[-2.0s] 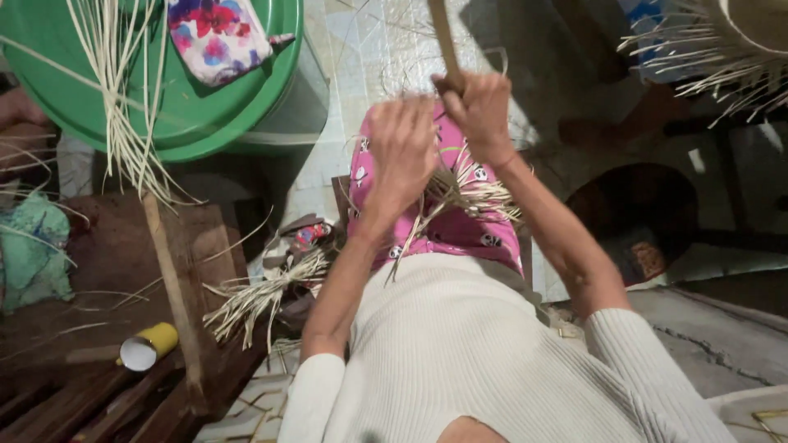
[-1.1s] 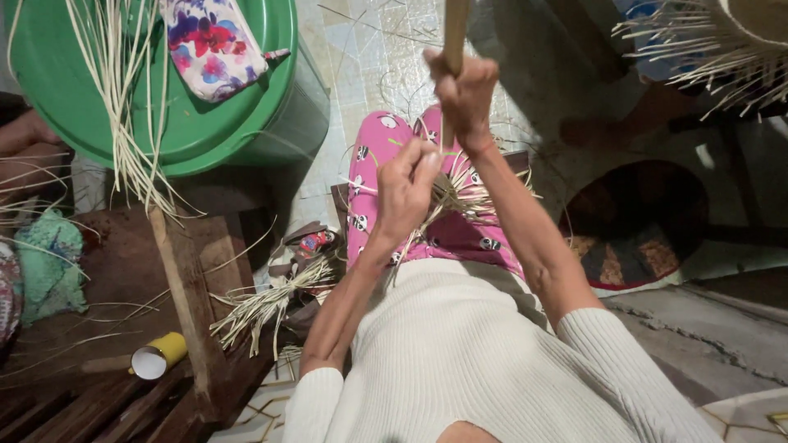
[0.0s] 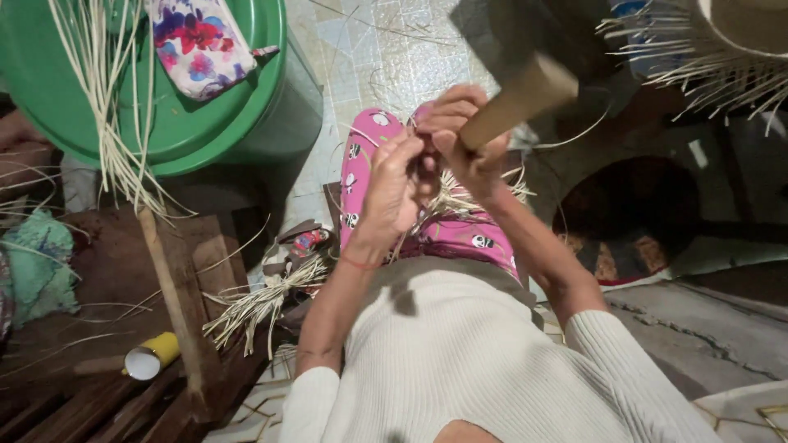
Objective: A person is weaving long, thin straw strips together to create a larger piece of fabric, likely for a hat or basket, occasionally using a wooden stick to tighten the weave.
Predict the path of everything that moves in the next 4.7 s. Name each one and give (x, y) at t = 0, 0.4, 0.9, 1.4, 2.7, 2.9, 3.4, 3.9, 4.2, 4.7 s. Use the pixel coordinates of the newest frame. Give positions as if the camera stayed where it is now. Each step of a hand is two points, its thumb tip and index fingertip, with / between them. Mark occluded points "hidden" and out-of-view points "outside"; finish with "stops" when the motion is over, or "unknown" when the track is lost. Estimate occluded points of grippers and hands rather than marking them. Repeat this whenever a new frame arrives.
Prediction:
flat wooden stick: (495, 121) (470, 66) (601, 90) (543, 73) (606, 109) (623, 130) (450, 136) (505, 70) (581, 116) (569, 141)
long thin straw strip: (421, 133) (432, 145) (338, 153) hidden (393, 205) (399, 206) (443, 149) (459, 166) (399, 215) hidden
left hand: (424, 135)/(429, 143) (431, 146)/(429, 157) (129, 219)/(124, 229) (370, 98)/(369, 70) (222, 226)/(238, 247) (220, 231)/(239, 253) (446, 190)/(450, 199) (428, 220)/(430, 233) (281, 273)/(269, 254) (403, 207)/(413, 183)
right hand: (438, 123)/(427, 129) (450, 46)/(455, 81) (585, 102)/(592, 113) (516, 63)/(496, 66) (586, 120)/(594, 140) (611, 123)/(619, 145) (428, 155)/(440, 183) (491, 82)/(502, 97) (570, 124)/(576, 135) (563, 157)/(545, 149)

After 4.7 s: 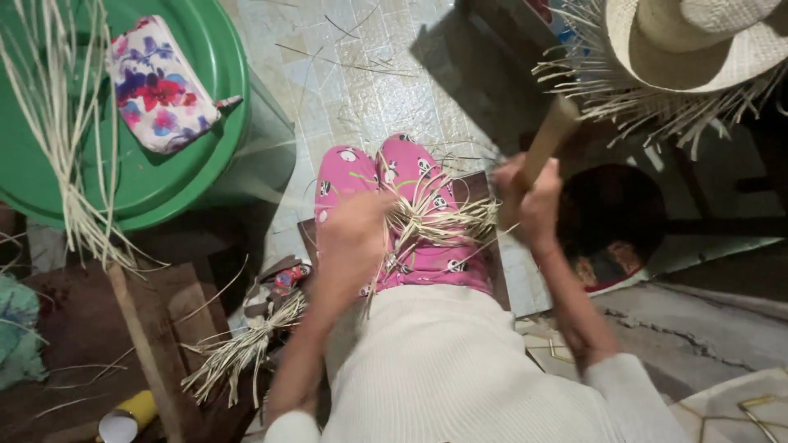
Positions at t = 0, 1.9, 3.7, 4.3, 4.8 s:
flat wooden stick: (534, 160) (545, 133) (512, 135) (407, 260) (407, 260)
long thin straw strip: hidden hidden (362, 146) (395, 186) (432, 199)
left hand: (380, 236)/(387, 213) (84, 246)/(94, 207) (334, 163)/(341, 176) (397, 198)/(410, 208) (351, 188)/(372, 204)
right hand: (530, 175)/(514, 168) (539, 138)/(552, 159) (505, 157)/(519, 175) (423, 206)/(416, 198) (514, 152)/(512, 142)

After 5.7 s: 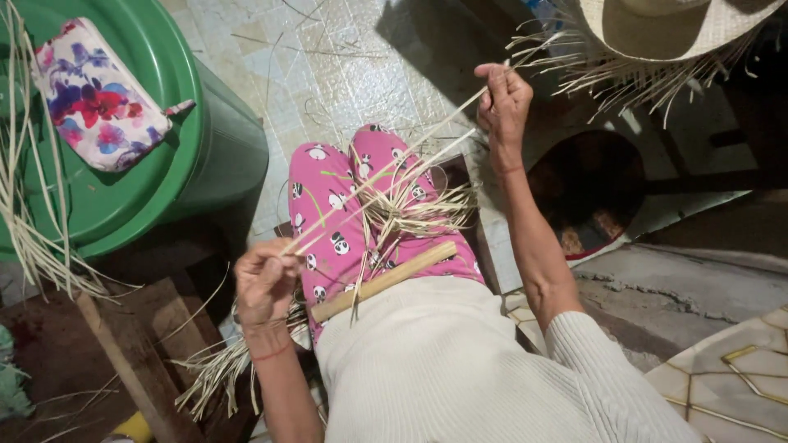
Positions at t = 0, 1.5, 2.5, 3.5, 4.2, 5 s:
long thin straw strip: (394, 175) (403, 169) hidden (459, 229) (461, 219) (486, 290)
left hand: (281, 266)/(283, 259) (392, 210)/(392, 216) (389, 210)/(390, 211) (392, 211)/(396, 214) (397, 211)/(398, 212) (399, 216)/(404, 219)
right hand: (496, 71)/(479, 73) (404, 207)/(405, 199) (387, 204)/(379, 196) (411, 226)/(414, 226) (410, 215)/(409, 216) (416, 230)/(421, 223)

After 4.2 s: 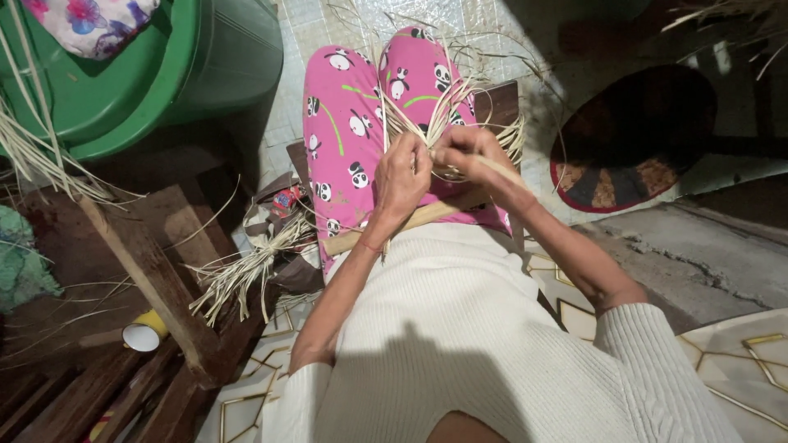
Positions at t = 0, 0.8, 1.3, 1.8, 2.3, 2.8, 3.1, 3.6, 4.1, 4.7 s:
partly woven straw piece: (431, 150) (430, 161) (435, 161) (427, 170) (427, 172) (428, 172) (433, 168) (454, 132) (440, 142) (436, 144)
long thin straw strip: (495, 167) (510, 249) (539, 81) hidden hidden hidden hidden hidden hidden hidden
left hand: (420, 151)/(421, 153) (422, 158)/(427, 162) (422, 162)/(424, 168) (379, 120)/(381, 108) (367, 129)/(370, 129) (419, 159)/(414, 161) (427, 184)/(415, 188) (443, 146)/(453, 141) (434, 159)/(432, 166) (430, 158)/(441, 158)
right hand: (435, 158)/(434, 159) (440, 176)/(446, 168) (516, 110)/(558, 74) (442, 204)/(438, 194) (442, 201)/(435, 185) (438, 203)/(433, 187) (450, 212)/(438, 184) (475, 155)/(463, 145) (452, 169)/(444, 154) (443, 173)/(440, 148)

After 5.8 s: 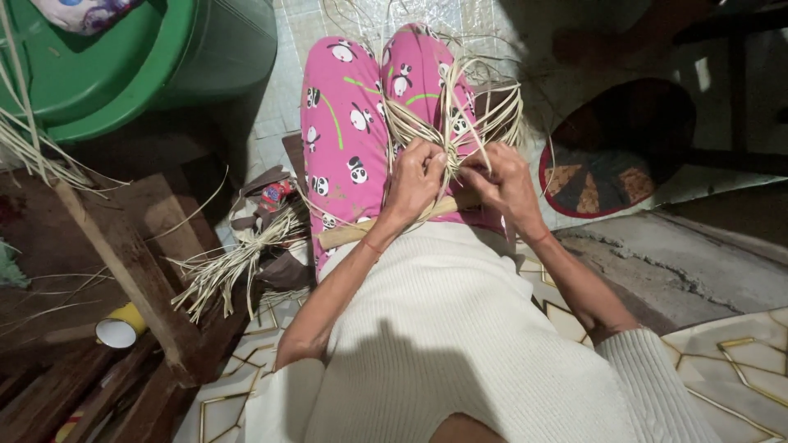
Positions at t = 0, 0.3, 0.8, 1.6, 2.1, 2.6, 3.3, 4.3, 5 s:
partly woven straw piece: (449, 154) (448, 149) (442, 141) (436, 156) (429, 140) (429, 142) (441, 153) stops
left hand: (440, 159)/(443, 164) (443, 166)/(445, 166) (442, 164)/(441, 165) (426, 164)/(424, 168) (432, 163)/(429, 164) (434, 159)/(430, 165) (430, 158)/(431, 177) (436, 166)/(438, 170) (441, 170)/(448, 164)
right hand: (464, 174)/(468, 172) (457, 163)/(463, 159) (444, 145)/(449, 144) (628, 112)/(625, 115) (436, 147)/(440, 138) (439, 162)/(441, 153) (527, 87)/(541, 72) (450, 184)/(455, 180) (448, 161)/(445, 164)

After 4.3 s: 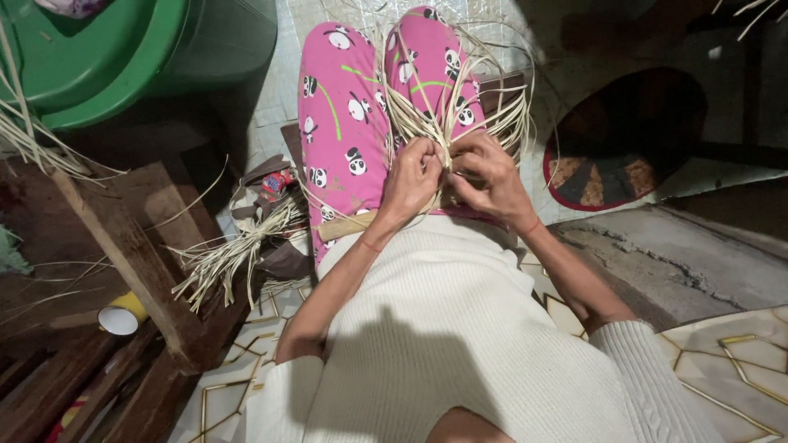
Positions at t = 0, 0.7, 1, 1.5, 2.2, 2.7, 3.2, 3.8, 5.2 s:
partly woven straw piece: (443, 150) (443, 145) (437, 145) (435, 149) (429, 128) (427, 125) (442, 146) stops
left hand: (437, 160)/(439, 164) (442, 164)/(449, 158) (446, 168)/(445, 156) (431, 159)/(433, 160) (432, 158)/(438, 153) (433, 151)/(435, 153) (455, 174)/(444, 188) (462, 145)/(449, 158) (441, 160)/(443, 162)
right hand: (451, 178)/(456, 174) (450, 153)/(447, 157) (436, 149)/(436, 145) (450, 169)/(453, 166) (428, 145)/(434, 130) (430, 144)/(436, 139) (478, 142)/(475, 146) (433, 171)/(430, 170) (455, 174)/(452, 167)

